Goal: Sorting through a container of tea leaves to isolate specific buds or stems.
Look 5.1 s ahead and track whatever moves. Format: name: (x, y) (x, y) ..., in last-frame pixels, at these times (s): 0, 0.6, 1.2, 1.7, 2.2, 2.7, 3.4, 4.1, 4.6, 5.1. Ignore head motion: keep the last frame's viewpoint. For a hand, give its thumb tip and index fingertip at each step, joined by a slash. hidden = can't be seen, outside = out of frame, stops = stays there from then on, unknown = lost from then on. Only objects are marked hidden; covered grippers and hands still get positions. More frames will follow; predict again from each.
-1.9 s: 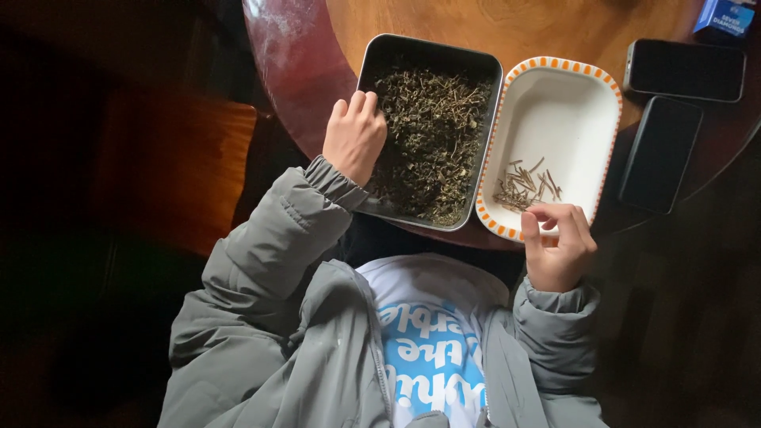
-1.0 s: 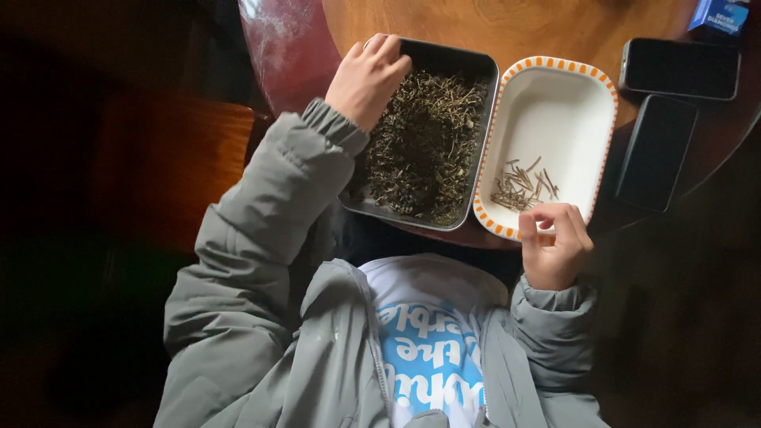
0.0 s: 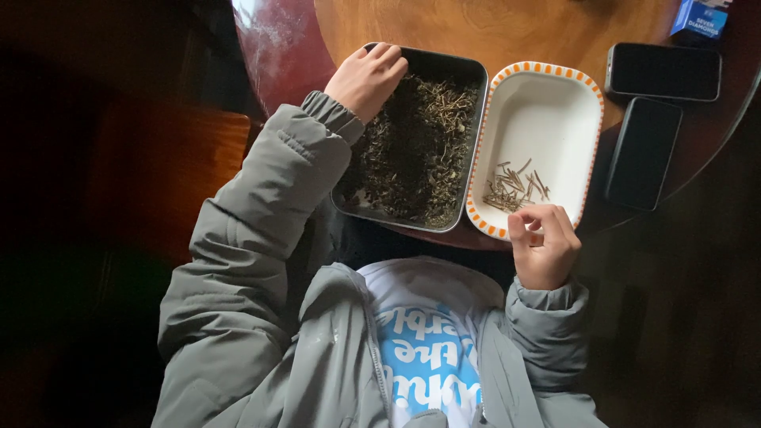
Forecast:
thin brown tea stem: hidden hidden hidden hidden (429, 203) (471, 205) hidden hidden hidden hidden
left hand: (394, 73)/(398, 69) (379, 78)/(389, 79) (382, 84)/(383, 87) (405, 165)/(407, 164) (417, 199)/(422, 198) (406, 195)/(414, 183) (403, 194)/(408, 190) (398, 181)/(405, 173) (436, 115)/(441, 100) (437, 124)/(448, 103)
right hand: (511, 215)/(516, 221) (510, 214)/(514, 221) (510, 214)/(514, 221) (452, 213)/(461, 200) (435, 207)/(440, 209) (467, 207)/(476, 213) (527, 195)/(532, 204) (523, 190)/(530, 203) (514, 191)/(530, 197) (516, 191)/(527, 197)

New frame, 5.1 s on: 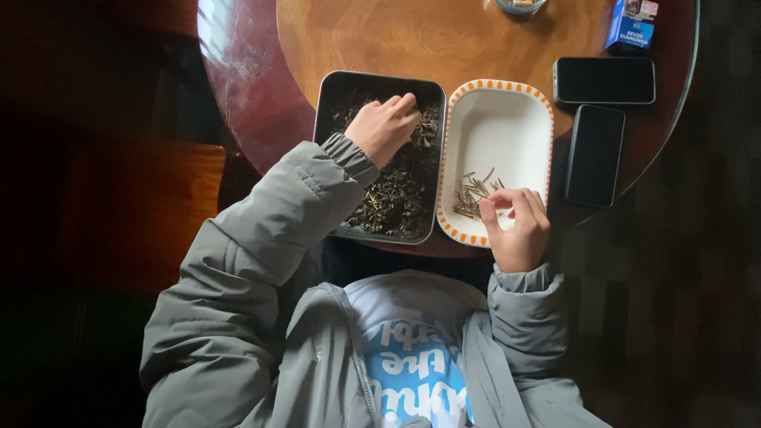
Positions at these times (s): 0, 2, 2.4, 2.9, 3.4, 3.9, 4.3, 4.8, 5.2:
thin brown tea stem: hidden hidden hidden hidden hidden hidden hidden (403, 163) (399, 194)
left hand: (404, 139)/(412, 119) (392, 197)/(397, 193) (394, 206)/(395, 206) (400, 215)/(398, 215) (394, 197)/(391, 188) (422, 194)/(411, 173) (423, 196)/(411, 170) (401, 196)/(398, 170) (392, 198)/(400, 195)
right hand: (480, 196)/(491, 201) (657, 396)/(673, 357) (476, 238)/(479, 220) (410, 214)/(413, 217) (468, 200)/(474, 209) (467, 201)/(474, 208) (465, 201)/(473, 208) (465, 202)/(472, 208) (457, 206)/(465, 208)

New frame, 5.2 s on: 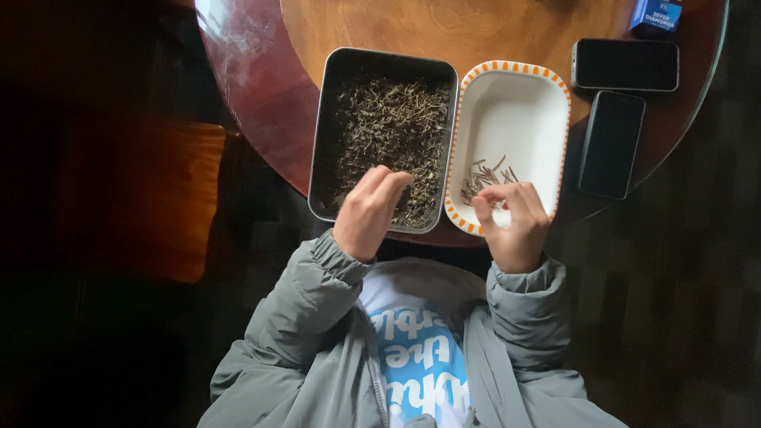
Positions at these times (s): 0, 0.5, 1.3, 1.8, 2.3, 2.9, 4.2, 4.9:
thin brown tea stem: (411, 178) (450, 206) hidden hidden hidden hidden hidden hidden
left hand: (403, 182)/(412, 179) (437, 210)/(444, 213) (387, 201)/(374, 193) (388, 194)/(380, 192) (409, 190)/(405, 185) (410, 188)/(405, 181) (439, 203)/(436, 204) (368, 95)/(368, 95)
right hand: (472, 193)/(480, 195) (453, 204)/(456, 196) (491, 188)/(498, 201) (488, 189)/(495, 198) (485, 188)/(493, 197) (485, 188)/(492, 197) (445, 202)/(449, 201) (482, 189)/(479, 188)

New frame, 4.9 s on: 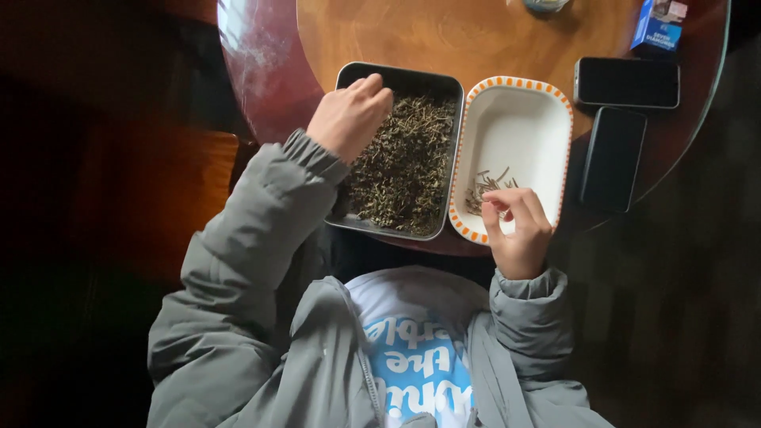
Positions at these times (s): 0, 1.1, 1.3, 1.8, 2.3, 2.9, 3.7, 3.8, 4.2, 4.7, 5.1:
left hand: (381, 107)/(380, 107) (405, 96)/(407, 101) (404, 99)/(408, 97) (422, 139)/(428, 140) (479, 198)/(481, 191) (409, 109)/(424, 106) (423, 105)/(425, 109) (423, 105)/(425, 111) (411, 106)/(415, 108) (402, 104)/(403, 109) (409, 120)/(406, 115)

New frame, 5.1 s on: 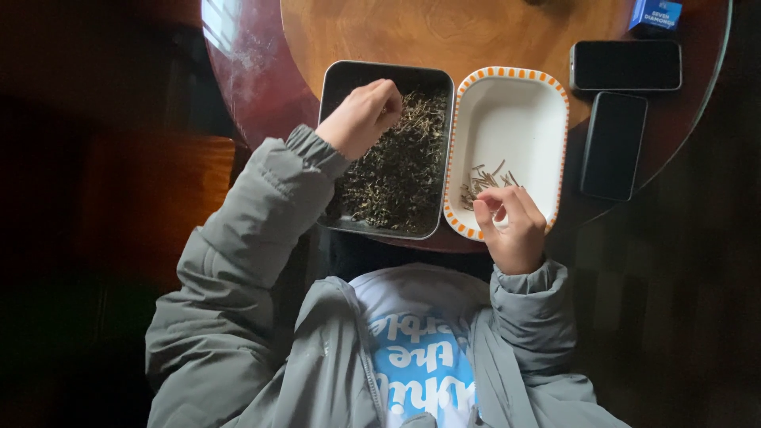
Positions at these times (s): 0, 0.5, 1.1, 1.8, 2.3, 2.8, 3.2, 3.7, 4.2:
thin brown tea stem: hidden (472, 198) (466, 191) (453, 194) (481, 199) hidden hidden hidden hidden
left hand: (397, 115)/(394, 110) (462, 201)/(458, 200) (460, 195)/(454, 195) (443, 193)/(446, 191) (470, 206)/(471, 207) (410, 143)/(415, 147) (390, 99)/(397, 89) (396, 101)/(396, 92) (401, 102)/(403, 100)

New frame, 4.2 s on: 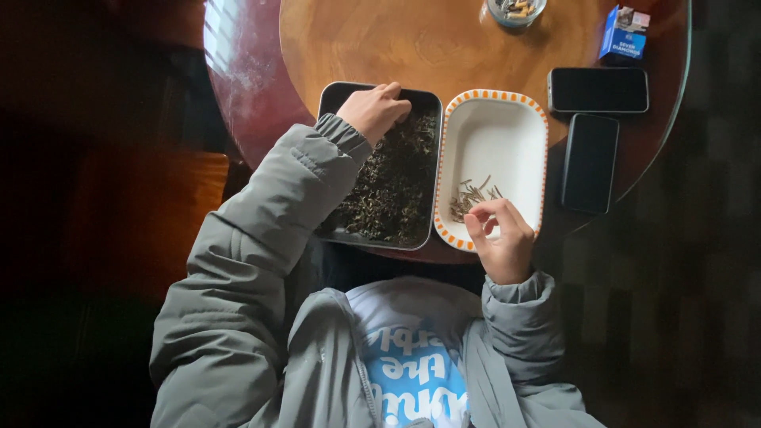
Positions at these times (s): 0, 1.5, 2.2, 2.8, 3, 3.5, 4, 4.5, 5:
small dried tea sprig: hidden hidden (372, 125) (418, 159) (434, 171) (475, 202) (480, 202) (476, 208) (474, 209)
left hand: (393, 120)/(395, 118) (395, 130)/(396, 118) (392, 131)/(391, 126) (398, 185)/(397, 185) (442, 213)/(443, 214) (471, 213)/(472, 214) (479, 211)/(476, 210) (468, 208)/(468, 206) (467, 212)/(459, 215)
right hand: (465, 213)/(472, 214) (463, 216)/(470, 216) (463, 214)/(470, 215) (459, 215)/(467, 214) (460, 217)/(463, 208) (474, 211)/(472, 208) (477, 211)/(474, 213) (480, 211)/(481, 212) (482, 209)/(487, 211)

